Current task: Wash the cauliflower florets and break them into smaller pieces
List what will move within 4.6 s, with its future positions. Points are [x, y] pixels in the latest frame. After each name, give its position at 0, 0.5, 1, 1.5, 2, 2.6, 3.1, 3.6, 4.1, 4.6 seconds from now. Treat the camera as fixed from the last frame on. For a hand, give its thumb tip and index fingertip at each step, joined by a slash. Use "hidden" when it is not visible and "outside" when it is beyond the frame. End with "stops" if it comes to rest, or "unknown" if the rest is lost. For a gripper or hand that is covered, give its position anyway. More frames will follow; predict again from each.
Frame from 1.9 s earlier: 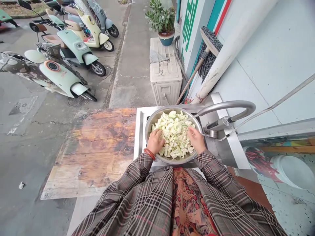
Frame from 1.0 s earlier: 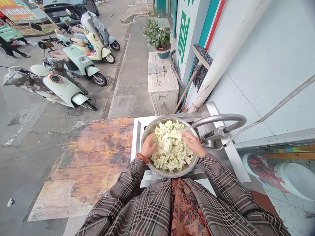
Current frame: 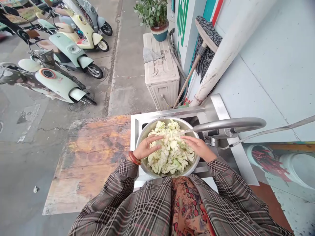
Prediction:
steel basin of cauliflower florets: [168, 147] [168, 148] [168, 148] [168, 144] [171, 146] [228, 177] hidden hidden hidden hidden
left hand: [161, 146]/[163, 138] [144, 146]/[139, 142] [144, 146]/[143, 143] [146, 138]/[146, 133] unknown
right hand: [186, 142]/[180, 138] [197, 149]/[200, 140] [192, 154]/[191, 152] [189, 156]/[189, 153] [192, 157]/[191, 151] outside/[276, 228] outside outside unknown

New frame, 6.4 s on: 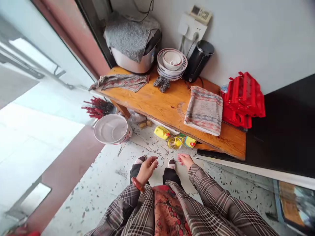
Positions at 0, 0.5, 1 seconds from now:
left hand: [158, 160]/[158, 159] [172, 175]/[173, 173] [176, 168]/[176, 165]
right hand: [179, 155]/[178, 155] [193, 156]/[192, 156] [187, 145]/[186, 145]

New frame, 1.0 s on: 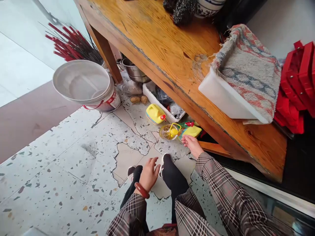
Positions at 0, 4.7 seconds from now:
left hand: [159, 165]/[160, 159] [159, 135]/[159, 134]
right hand: [184, 137]/[183, 137] [209, 115]/[212, 113]

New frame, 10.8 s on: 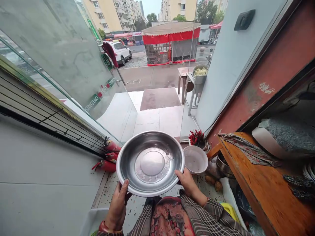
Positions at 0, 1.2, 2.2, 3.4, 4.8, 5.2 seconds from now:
empty steel basin: [151, 163] [157, 88] [173, 68] [190, 66] [191, 63] [191, 63]
left hand: [129, 179]/[129, 175] [145, 82]/[146, 85] [165, 62]/[166, 63] [183, 65]/[184, 66] [194, 71]/[195, 72] [194, 72]/[195, 74]
right hand: [176, 171]/[175, 169] [164, 91]/[164, 93] [176, 71]/[176, 73] [188, 67]/[190, 69] [199, 80]/[199, 82] [197, 80]/[198, 83]

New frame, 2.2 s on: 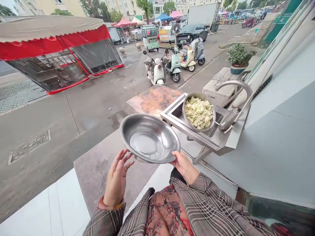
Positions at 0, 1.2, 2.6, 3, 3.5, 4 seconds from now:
empty steel basin: [150, 138] [163, 101] [158, 93] stops
left hand: [122, 160]/[124, 151] [152, 106]/[151, 106] [178, 108]/[179, 108] [181, 110]/[181, 110] [181, 110]/[184, 110] [180, 109]/[180, 106]
right hand: [172, 153]/[175, 156] [167, 107]/[169, 108] [210, 127]/[209, 129] [213, 131]/[213, 134] [206, 116]/[203, 112] unknown

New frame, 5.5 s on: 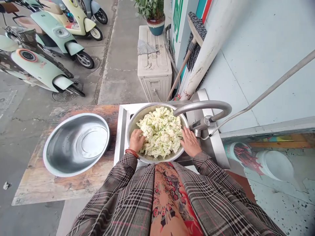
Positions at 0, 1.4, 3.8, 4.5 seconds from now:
steel basin of cauliflower florets: [158, 133] [153, 137] [152, 134] [149, 133]
cauliflower floret: hidden hidden [151, 133] [165, 129]
left hand: [143, 135]/[144, 133] [132, 138]/[130, 141] [155, 128]/[153, 130] [162, 134]/[163, 129]
right hand: [181, 140]/[181, 129] [181, 131]/[180, 125] [178, 142]/[180, 137] [168, 130]/[169, 124]

